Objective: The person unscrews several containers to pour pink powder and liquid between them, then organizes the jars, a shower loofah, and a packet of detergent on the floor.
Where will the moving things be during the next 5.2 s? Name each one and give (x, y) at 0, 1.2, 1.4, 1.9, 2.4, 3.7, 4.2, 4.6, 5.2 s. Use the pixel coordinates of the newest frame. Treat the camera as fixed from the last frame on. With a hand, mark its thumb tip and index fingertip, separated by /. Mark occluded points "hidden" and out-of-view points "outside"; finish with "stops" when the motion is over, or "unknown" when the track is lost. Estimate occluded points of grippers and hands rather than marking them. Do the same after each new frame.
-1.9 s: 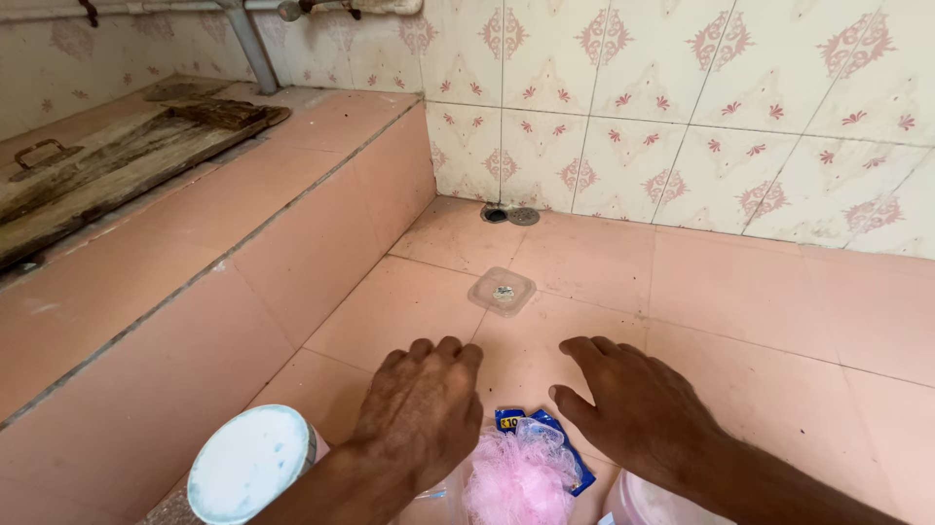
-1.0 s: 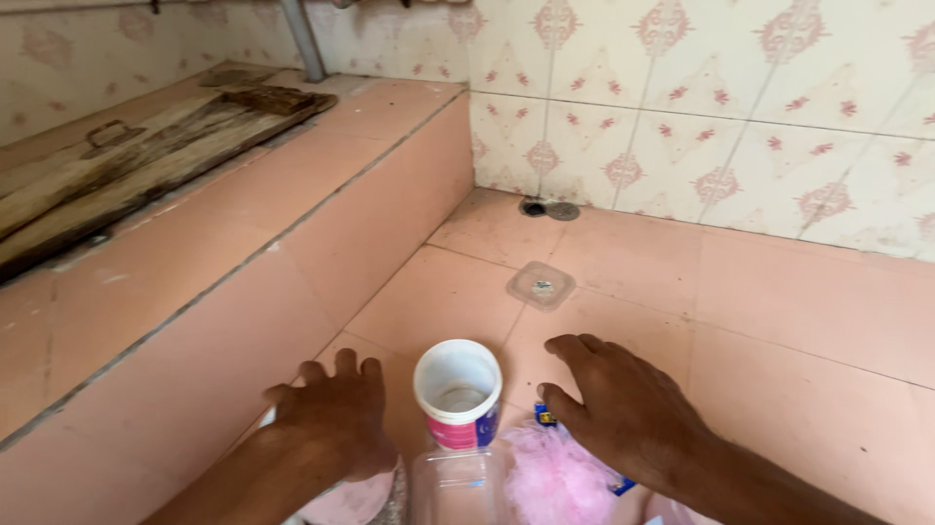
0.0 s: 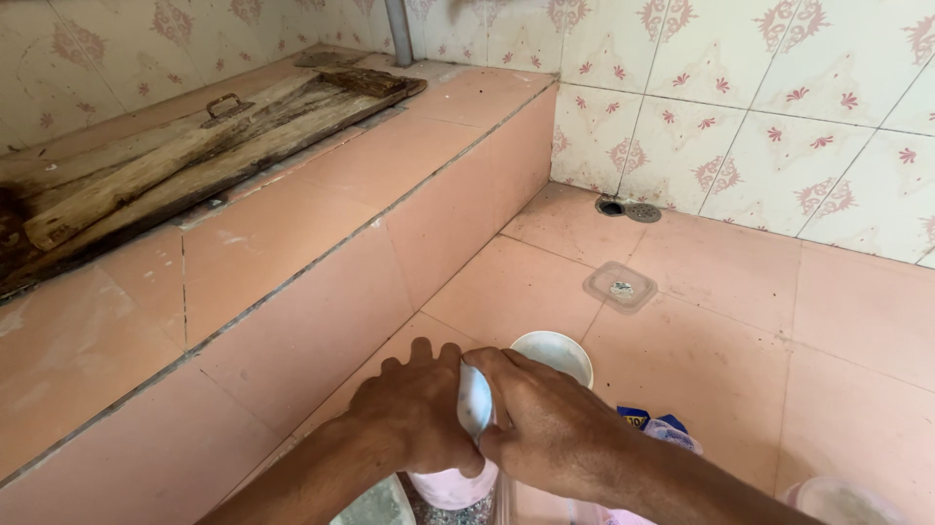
pink-stained jar with blue rim: (451, 470) (500, 429) (508, 422) (539, 418) (553, 424) (589, 410) (625, 419) (642, 424) (655, 418)
light blue ribbed lid: (467, 400) (506, 395) (521, 380) (542, 369) (560, 373) (590, 367) (620, 364) (632, 384) (652, 374)
left hand: (465, 483)/(449, 373) (508, 478)/(488, 330) (535, 457)/(488, 314) (565, 461)/(516, 330) (567, 471)/(530, 327) (588, 456)/(551, 310) (614, 461)/(582, 317) (616, 470)/(582, 329) (644, 478)/(599, 330)
right hand: (491, 440)/(474, 372) (493, 471)/(499, 330) (520, 456)/(505, 322) (534, 424)/(530, 318) (533, 425)/(544, 353) (555, 447)/(575, 309) (587, 407)/(603, 333) (653, 454)/(587, 321) (621, 439)/(616, 322)

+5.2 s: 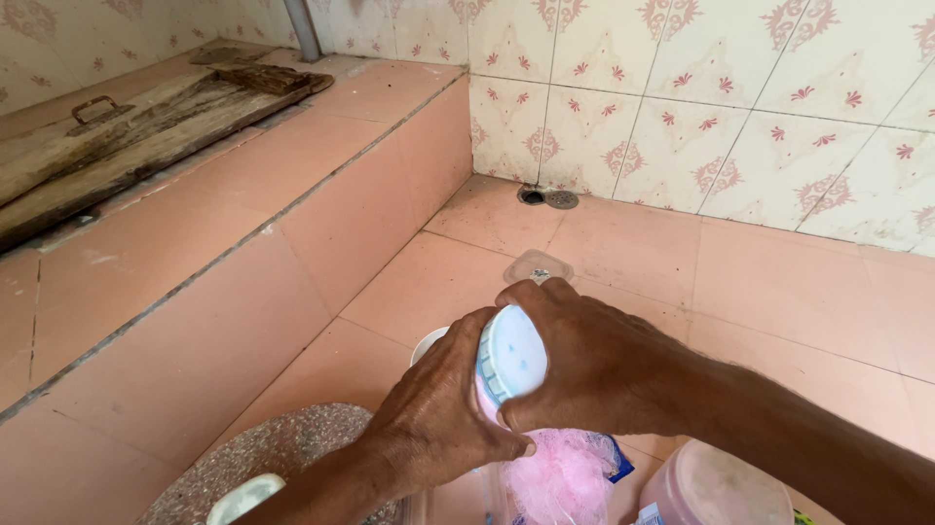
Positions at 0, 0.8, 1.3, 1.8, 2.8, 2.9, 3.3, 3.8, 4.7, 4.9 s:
pink-stained jar with blue rim: (492, 404) (511, 382) (509, 383) (505, 397) (484, 361) (481, 364) (467, 392) (456, 391) (468, 404) (477, 409)
light blue ribbed lid: (516, 357) (570, 340) (574, 340) (570, 341) (546, 370) (543, 380) (525, 425) (519, 456) (539, 448) (545, 445)
left hand: (535, 457)/(497, 316) (513, 448)/(486, 320) (501, 443)/(488, 307) (506, 463)/(488, 327) (538, 402)/(455, 304) (530, 406)/(452, 313) (520, 433)/(452, 341) (496, 433)/(434, 340) (502, 465)/(452, 339) (502, 475)/(455, 341)
right hand: (507, 423)/(509, 307) (551, 328)/(545, 283) (564, 305)/(548, 303) (551, 308)/(540, 290) (535, 326)/(538, 331) (536, 335)/(540, 342) (524, 368)/(531, 394) (505, 445)/(538, 417) (574, 499)/(573, 489) (581, 484)/(559, 459)

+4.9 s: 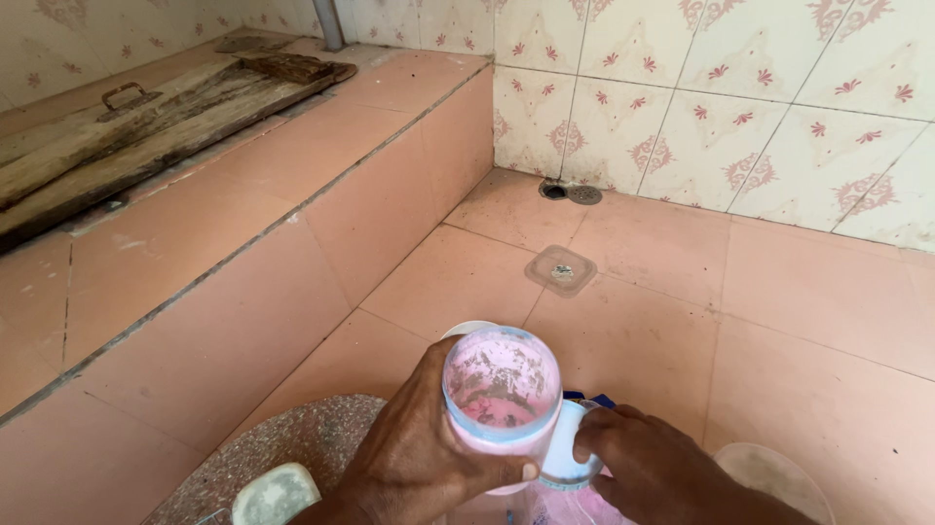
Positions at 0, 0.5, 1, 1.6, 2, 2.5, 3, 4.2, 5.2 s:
pink-stained jar with blue rim: (503, 404) (540, 401) (580, 399) (675, 399) (689, 393) (692, 384) (691, 378) (700, 370) (681, 372)
light blue ribbed lid: (571, 443) (583, 417) stops
clear jar of pink liquid: (695, 509) (695, 509) (695, 509) (695, 509) (695, 509) (695, 509) (695, 509) (695, 509) (726, 498)
translucent pink lid: (768, 486) (768, 486) (763, 490) (803, 487) (854, 468) (866, 428) (859, 444) (835, 485) (864, 478)
left hand: (529, 472)/(480, 333) (568, 475)/(514, 338) (615, 479)/(559, 340) (719, 474)/(644, 341) (732, 466)/(657, 334) (730, 454)/(659, 328) (722, 442)/(660, 324) (728, 436)/(658, 320) (713, 435)/(648, 320)
right hand: (602, 484)/(580, 457) (630, 439)/(623, 414) outside/(729, 439) outside/(731, 430) outside/(726, 430) (768, 474)/(752, 412) (787, 460)/(795, 427) (800, 498)/(798, 444) (700, 469)/(698, 426)

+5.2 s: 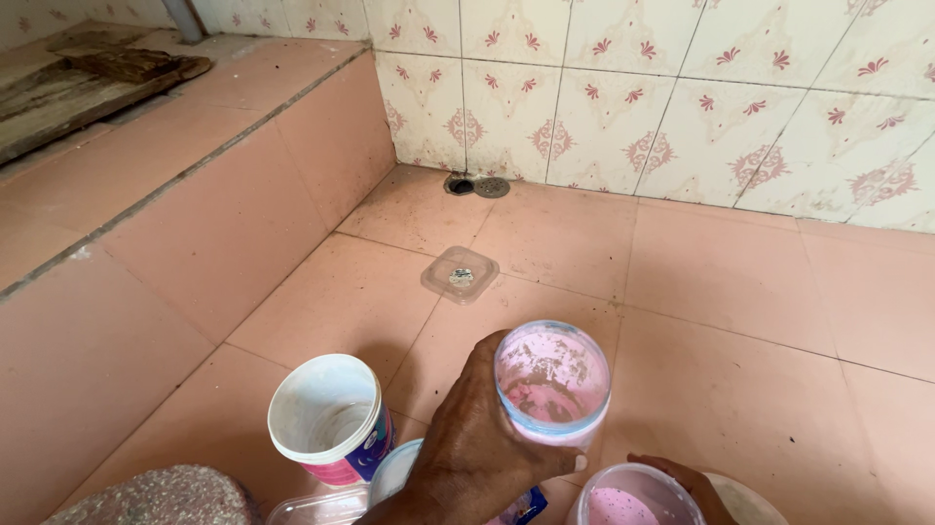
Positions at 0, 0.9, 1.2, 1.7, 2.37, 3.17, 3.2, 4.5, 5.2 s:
pink-stained jar with blue rim: (552, 389) (540, 371) (557, 370) (574, 379) (585, 382) (598, 387) (598, 387) (602, 383) (605, 381)
clear jar of pink liquid: (638, 502) (705, 431) (728, 370) (706, 338) (682, 343) (687, 327) (687, 327) (699, 307) (702, 303)
left hand: (581, 465)/(521, 330) (582, 438)/(507, 319) (592, 446)/(520, 313) (593, 458)/(539, 325) (596, 467)/(559, 332) (610, 470)/(569, 337) (610, 471)/(569, 336) (618, 464)/(571, 327) (621, 459)/(569, 325)
right hand: (608, 477)/(614, 424) (707, 488)/(730, 362) (703, 426)/(732, 281) (704, 419)/(708, 271) (714, 419)/(673, 273) (719, 398)/(628, 283) (718, 399)/(627, 284) (702, 398)/(604, 292) (696, 362)/(612, 299)

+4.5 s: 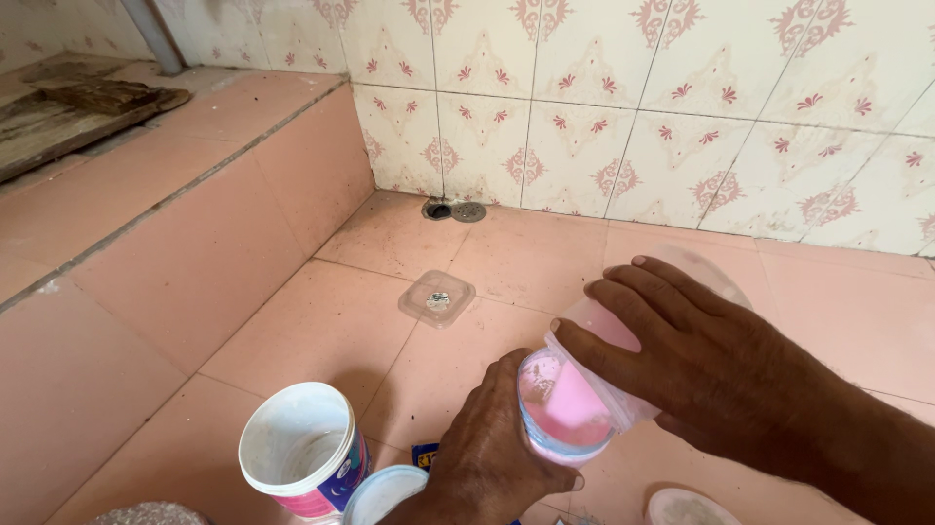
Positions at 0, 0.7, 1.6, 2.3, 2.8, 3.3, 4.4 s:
pink-stained jar with blue rim: (564, 408) (567, 406) (560, 408) (533, 397) hidden hidden hidden
clear jar of pink liquid: hidden hidden (618, 341) (630, 371) (617, 400) (620, 405) (634, 441)
left hand: (579, 488)/(535, 354) (582, 483)/(533, 352) (572, 487)/(532, 356) (553, 471)/(499, 344) unknown
right hand: (656, 420)/(559, 322) (646, 385)/(565, 329) (645, 401)/(592, 285) (618, 420)/(653, 311) (607, 437)/(656, 348) (614, 444)/(666, 370) (702, 518)/(716, 422)

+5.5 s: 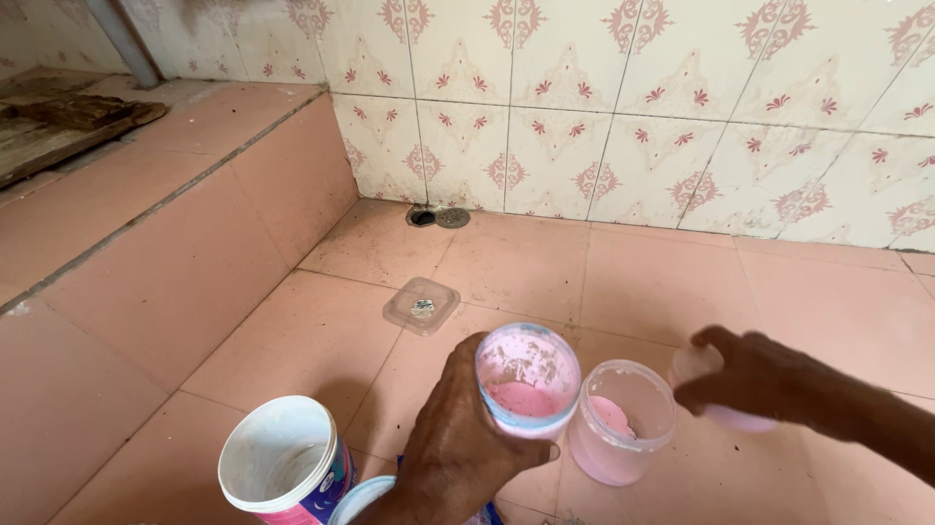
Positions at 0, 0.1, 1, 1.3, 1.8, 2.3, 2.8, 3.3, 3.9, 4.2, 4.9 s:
pink-stained jar with blue rim: hidden hidden hidden hidden (518, 360) (520, 364) (516, 369) (520, 388) (521, 403) (516, 406) (506, 415)
translucent pink lid: (719, 388) (703, 373) (622, 398) (622, 396) (617, 406) (615, 414) (615, 415) (614, 414) (614, 414) (615, 414) (613, 405)
right hand: (701, 425)/(694, 321) (690, 417)/(677, 309) (638, 454)/(593, 355) (626, 450)/(600, 352) (624, 469)/(597, 360) (618, 462)/(576, 372) (620, 460)/(584, 377) (620, 464)/(587, 381) (621, 463)/(588, 379) (627, 470)/(588, 380) (634, 466)/(577, 371)

